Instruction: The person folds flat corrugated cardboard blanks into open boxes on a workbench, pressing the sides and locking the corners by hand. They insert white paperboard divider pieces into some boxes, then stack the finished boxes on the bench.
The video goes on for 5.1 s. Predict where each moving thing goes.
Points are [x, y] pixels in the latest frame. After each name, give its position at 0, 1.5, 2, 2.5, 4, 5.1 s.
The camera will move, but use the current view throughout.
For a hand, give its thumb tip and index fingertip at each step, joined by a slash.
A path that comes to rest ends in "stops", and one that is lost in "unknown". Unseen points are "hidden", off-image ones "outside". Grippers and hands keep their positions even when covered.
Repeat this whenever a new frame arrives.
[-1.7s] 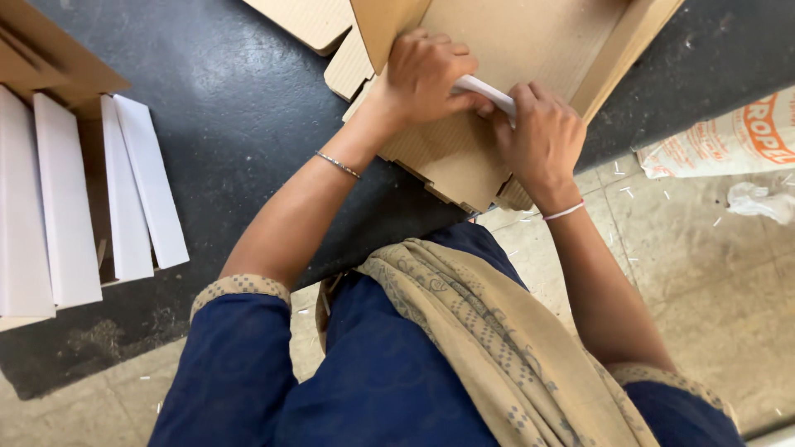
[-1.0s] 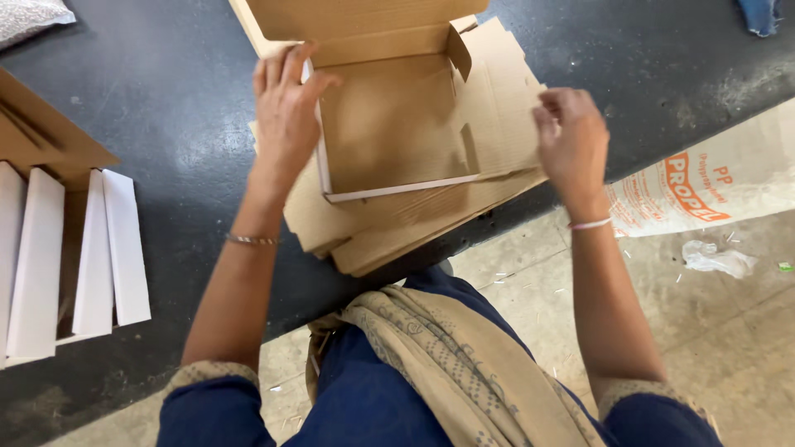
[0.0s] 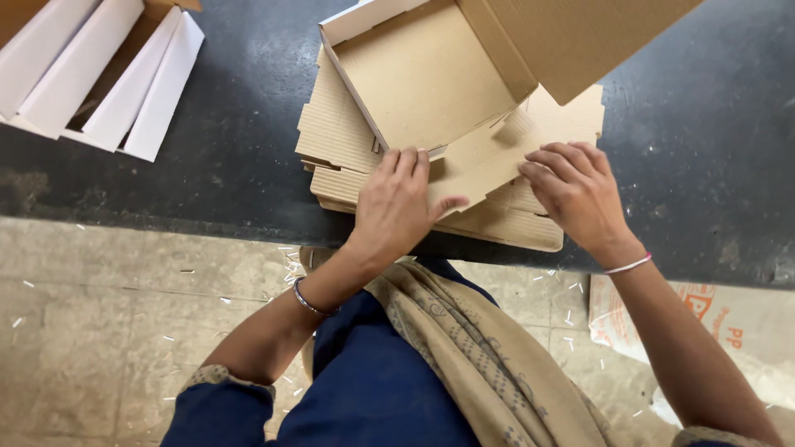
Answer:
cardboard box with white outer sides: [425, 77] [419, 57] [420, 49] [428, 57] outside hidden
cardboard box blank with white underside: [348, 130] [348, 130] [348, 130] [348, 130] [348, 130] [476, 102]
stack of flat cardboard blanks: [447, 205] [447, 205] [447, 205] [447, 205] [447, 205] [470, 126]
left hand: [466, 200]/[419, 150] [450, 140]/[433, 138] [451, 136]/[454, 120] [488, 119]/[463, 121] outside [333, 121]/[324, 103]
right hand: [530, 177]/[522, 163] [536, 91]/[502, 91] [516, 99]/[505, 82] [496, 116]/[494, 93] [477, 171]/[484, 143] [613, 160]/[626, 141]

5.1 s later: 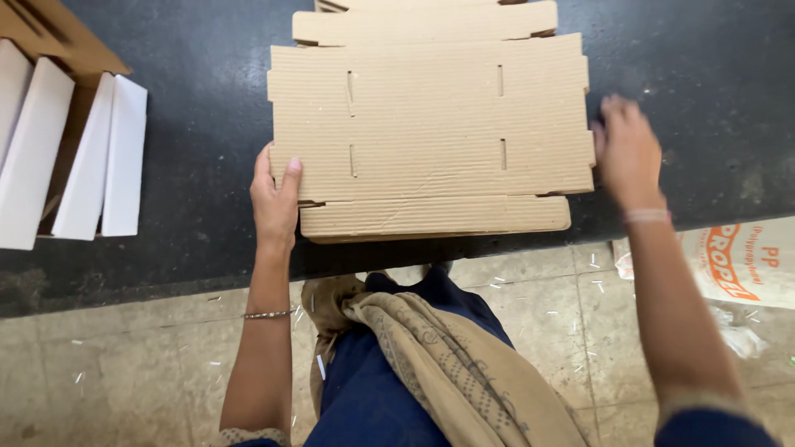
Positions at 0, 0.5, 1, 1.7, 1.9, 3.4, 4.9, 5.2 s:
cardboard box blank with white underside: [429, 118] [451, 118] [443, 120] [450, 128] [453, 129] [461, 161] [425, 117] [462, 97]
stack of flat cardboard blanks: [429, 143] [455, 135] [457, 127] [457, 127] [457, 127] [457, 127] [443, 120] [463, 117]
left hand: [296, 161]/[283, 142] [322, 143]/[308, 122] [327, 141]/[312, 121] [312, 135]/[304, 114] [307, 131]/[298, 109] [301, 119]/[298, 96] [326, 147]/[308, 124] [340, 155]/[307, 125]
right hand: [592, 126]/[602, 103] [594, 147]/[597, 139] [415, 106]/[434, 47] [391, 320]/[378, 301] [398, 290]/[384, 268] [372, 254]/[344, 205] [517, 133]/[553, 102] [594, 144]/[650, 129]

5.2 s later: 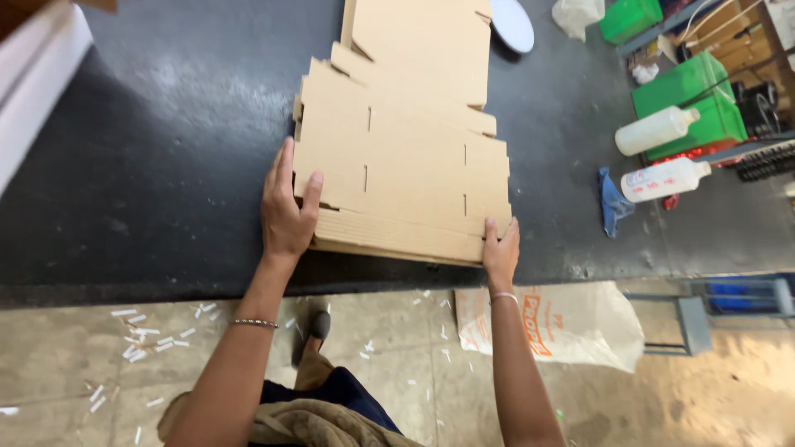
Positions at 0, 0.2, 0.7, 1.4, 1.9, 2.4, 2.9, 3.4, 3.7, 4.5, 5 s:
cardboard box blank with white underside: [416, 159] [422, 159] [418, 159] [417, 161] [400, 168] [409, 179] [404, 172] [394, 180] [392, 177] [390, 177] [418, 175]
stack of flat cardboard blanks: [414, 174] [419, 175] [418, 177] [546, 227] stops
left hand: [319, 174]/[288, 139] [330, 176]/[296, 138] [325, 177]/[300, 134] [305, 170]/[274, 121] [304, 205]/[292, 193] [421, 245]/[407, 202] [361, 89]/[341, 94] [369, 121]/[382, 94] [393, 129]/[392, 114] [382, 47]/[367, 93] [244, 107]/[261, 109]
right hand: [491, 216]/[517, 214] [494, 212]/[521, 210] [490, 214]/[515, 207] [522, 213]/[525, 185] [488, 225]/[488, 205] [416, 227]/[426, 198] [488, 133]/[474, 135] [446, 141]/[456, 123] [426, 144]/[435, 126] [446, 94]/[442, 120] [572, 197]/[531, 188]

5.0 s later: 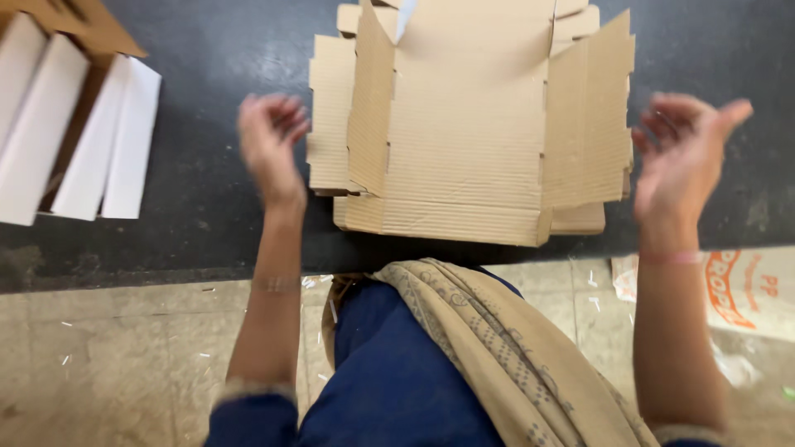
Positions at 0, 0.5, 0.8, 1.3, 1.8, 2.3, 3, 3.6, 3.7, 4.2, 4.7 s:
cardboard box blank with white underside: [468, 124] [474, 120] [476, 116] [477, 112] [480, 106] [481, 109] [492, 111] [509, 97] [510, 90] [510, 88] [470, 104]
left hand: [256, 103]/[278, 97] [427, 261]/[422, 226] [426, 224]/[428, 185] [289, 102]/[303, 77] outside [382, 16]/[381, 21] [428, 61]/[388, 20] [413, 115]/[373, 93] [428, 150]/[408, 123] [478, 164]/[456, 139] [386, 106]/[398, 98]
right hand: [747, 111]/[666, 105] [470, 257]/[488, 213] [460, 266]/[462, 231] [492, 190]/[488, 189] [496, 181]/[490, 184] [475, 202]/[422, 161] [484, 200]/[475, 172] [463, 174]/[465, 151] [481, 185]/[479, 152] [477, 167]/[491, 163] [426, 203]/[441, 189]

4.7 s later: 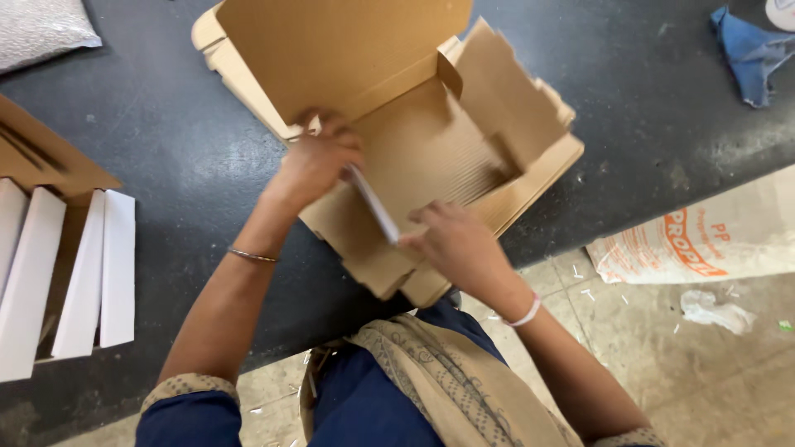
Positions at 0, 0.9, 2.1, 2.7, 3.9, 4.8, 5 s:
cardboard box blank with white underside: [422, 151] [387, 151] [387, 148] [387, 152] [377, 140] [389, 148] [392, 137]
left hand: [350, 172]/[359, 162] [404, 226]/[384, 202] [439, 228]/[423, 232] [437, 231]/[425, 227] [409, 203]/[392, 183] [445, 192]/[420, 201] [442, 176]/[416, 187]
right hand: [411, 245]/[420, 229] [501, 182]/[472, 151] [497, 175]/[467, 177] [501, 176]/[474, 163] [481, 134]/[450, 136] [461, 179]/[453, 164] [448, 166]/[449, 147]

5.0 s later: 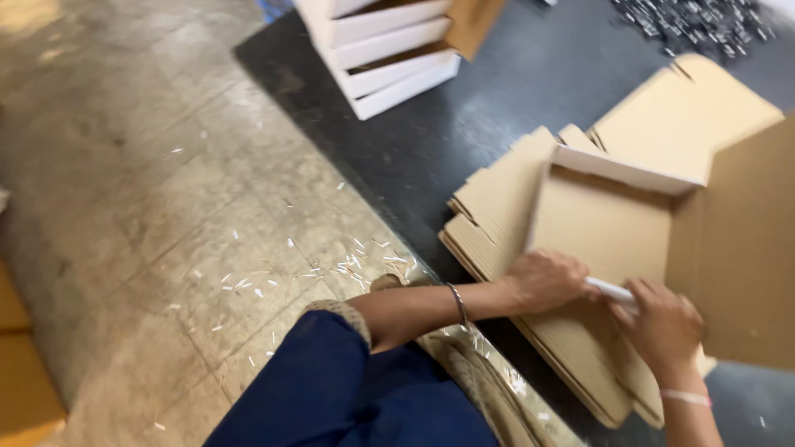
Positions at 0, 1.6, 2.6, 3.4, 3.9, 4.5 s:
cardboard box blank with white underside: [602, 236] outside hidden hidden hidden hidden
cardboard box blank with white underside: [571, 335] [571, 335] [624, 250] [610, 232] [606, 235] [588, 247]
stack of flat cardboard blanks: [565, 348] [565, 348] [595, 264] [515, 309] stops
left hand: [594, 298]/[567, 279] outside [481, 180]/[481, 160] [473, 199]/[478, 192] [541, 295]/[555, 243] [586, 155]/[564, 171]
right hand: [604, 304]/[625, 297] [583, 307]/[598, 298] [670, 374]/[725, 401] [660, 373]/[680, 356] [547, 286]/[595, 281] [712, 278]/[701, 276]

